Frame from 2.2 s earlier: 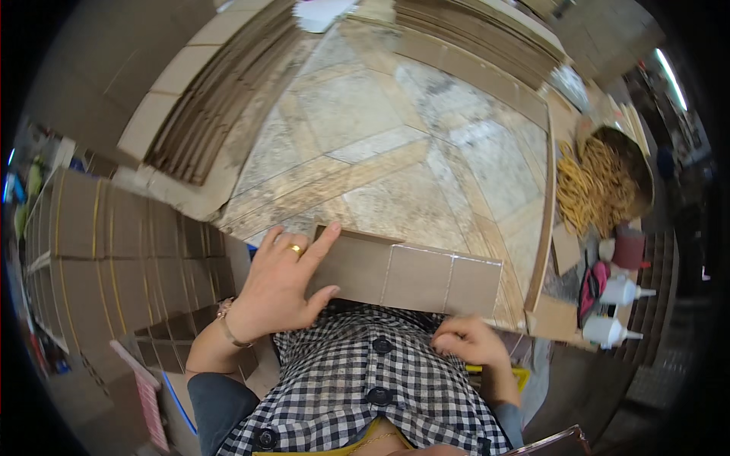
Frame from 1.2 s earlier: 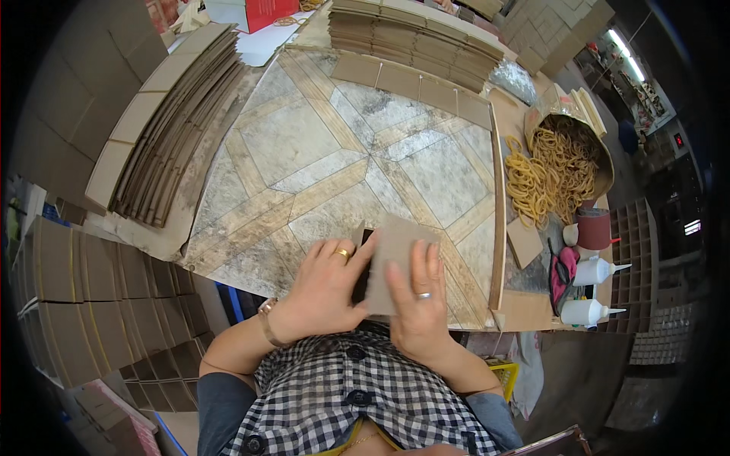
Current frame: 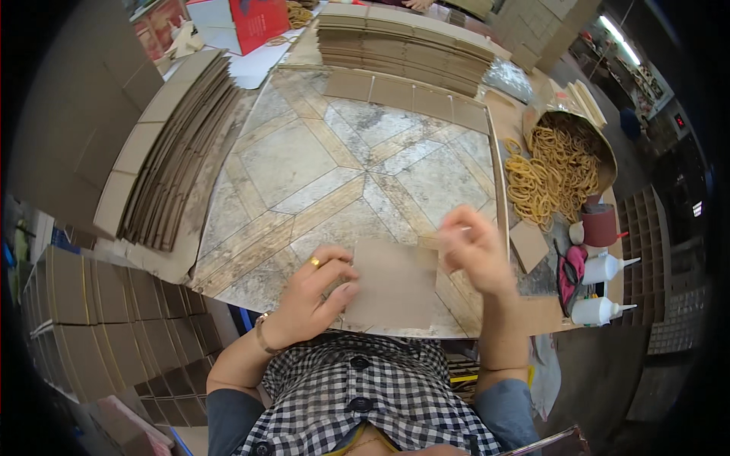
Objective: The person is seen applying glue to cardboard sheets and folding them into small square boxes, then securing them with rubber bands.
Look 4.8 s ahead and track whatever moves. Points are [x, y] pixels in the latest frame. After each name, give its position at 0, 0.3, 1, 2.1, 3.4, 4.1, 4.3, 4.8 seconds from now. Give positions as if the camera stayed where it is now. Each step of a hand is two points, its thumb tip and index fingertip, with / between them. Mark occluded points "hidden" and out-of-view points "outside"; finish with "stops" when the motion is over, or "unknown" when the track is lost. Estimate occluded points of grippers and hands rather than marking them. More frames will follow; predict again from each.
small folded cardboard box: [391, 285] [383, 306] [383, 306] [394, 287] [420, 287] [388, 250] [384, 258] [384, 258]
yellow rubber band: [443, 237] [366, 257] [399, 253] [390, 250] [428, 263] hidden hidden hidden
pink and black cloth: [571, 274] [571, 274] [571, 274] [571, 274] [469, 263] [559, 279] stops
left hand: [356, 292]/[356, 270] [369, 283]/[358, 259] [345, 235]/[338, 244] [343, 252]/[348, 222] [410, 267]/[393, 247] [338, 244]/[348, 247] [314, 266]/[319, 254] [351, 275]/[350, 237]
right hand: [442, 235]/[442, 233] [356, 262]/[354, 245] [458, 250]/[464, 235] [437, 259]/[426, 237] [471, 284]/[490, 269] [564, 258]/[574, 247] [530, 224]/[534, 220] [530, 188]/[530, 187]

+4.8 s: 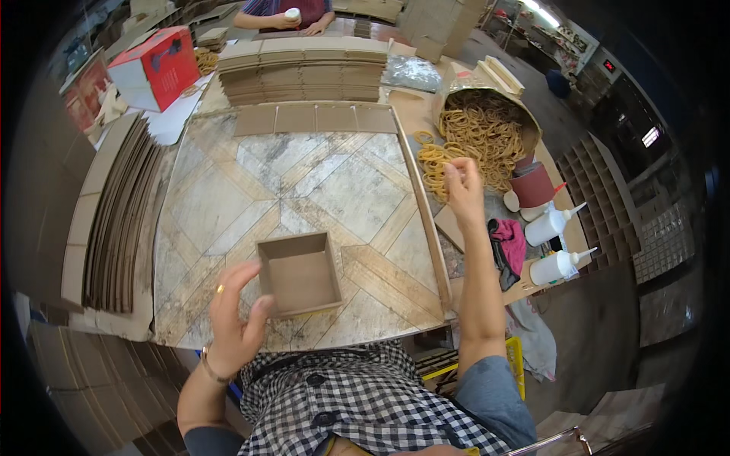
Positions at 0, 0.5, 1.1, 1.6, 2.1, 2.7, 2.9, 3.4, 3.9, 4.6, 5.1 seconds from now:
small folded cardboard box: [299, 275] [299, 275] [294, 270] [298, 273] [310, 301] [200, 446] outside outside outside stops
yellow rubber band: [447, 169] [292, 308] [303, 292] [263, 289] [322, 336] [231, 437] hidden hidden hidden hidden hidden
left hand: [268, 298]/[256, 264] [248, 318]/[245, 313] [258, 293]/[257, 239] [257, 263]/[270, 241] [277, 300]/[253, 259] [236, 450]/[229, 445] outside outside outside outside [178, 454]/[155, 437]
right hand: [436, 172]/[437, 171] [341, 288]/[339, 279] [348, 276]/[337, 228] [347, 244]/[334, 231] [349, 297]/[350, 265] [232, 388]/[229, 379] [240, 391]/[238, 383] [257, 371]/[253, 359] [250, 357]/[247, 352] [229, 405]/[218, 403] [220, 434]/[205, 444]

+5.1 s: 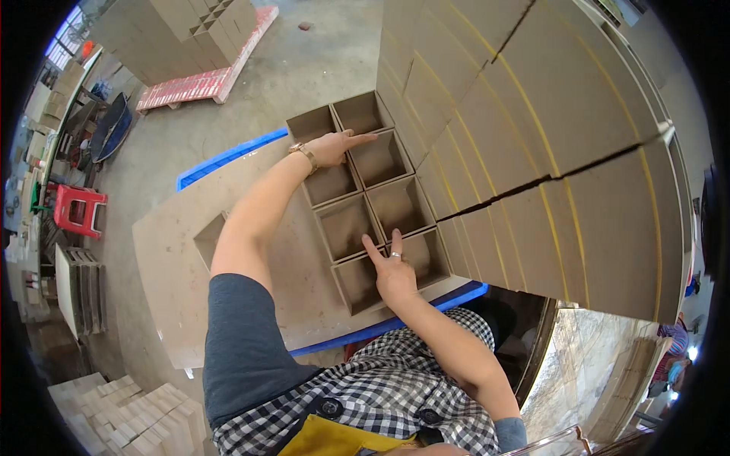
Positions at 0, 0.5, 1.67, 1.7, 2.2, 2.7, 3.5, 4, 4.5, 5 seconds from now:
batch of eight cardboard boxes: [365, 194] [363, 195] hidden hidden hidden [617, 35] [626, 39] [625, 38] [611, 40] [613, 38]
left hand: [340, 160]/[372, 137] [346, 175]/[350, 159] unknown
right hand: [386, 270]/[371, 238] [380, 258]/[380, 250] unknown

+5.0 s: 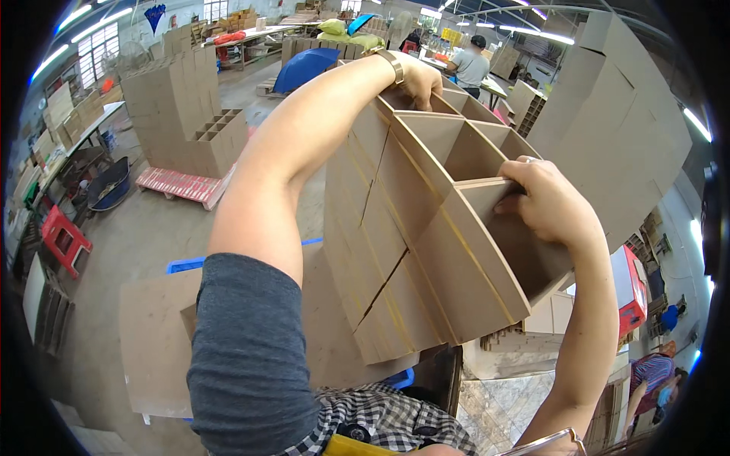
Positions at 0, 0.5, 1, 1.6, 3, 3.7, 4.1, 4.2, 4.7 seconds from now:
small folded cardboard box: [188, 319] [188, 319] [188, 319] [188, 319] [188, 319] [196, 320] [266, 264] [289, 257] [303, 245]
batch of eight cardboard boxes: [456, 177] [450, 172] [455, 165] [496, 200] stops
left hand: [424, 118]/[427, 108] [418, 116]/[432, 102] [461, 82]/[459, 53] [455, 337]/[438, 276] [324, 345]/[325, 325] [213, 332]/[208, 320] [276, 280]/[278, 277] [299, 270]/[301, 268] [318, 251]/[318, 248]
right hand: [508, 203]/[505, 185] [499, 215]/[504, 177] [505, 207]/[509, 160] [587, 258]/[574, 243] [558, 312]/[557, 293] outside outside outside outside

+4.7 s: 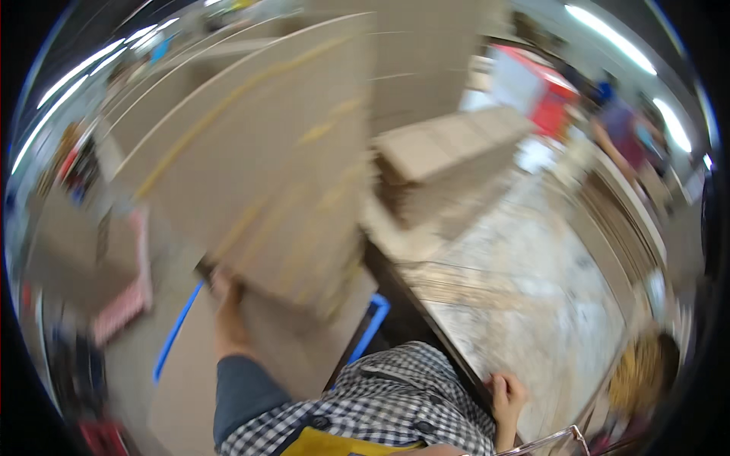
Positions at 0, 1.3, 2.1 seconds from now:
scored cardboard strip: [601, 253] [624, 266] [587, 271]
square cardboard piece: hidden [591, 415] [566, 409]
left hand: [227, 265]/[226, 263] [570, 224]/[566, 214] [518, 218]/[520, 217]
right hand: [497, 376]/[492, 376] [575, 424]/[600, 415] [575, 411]/[578, 404]

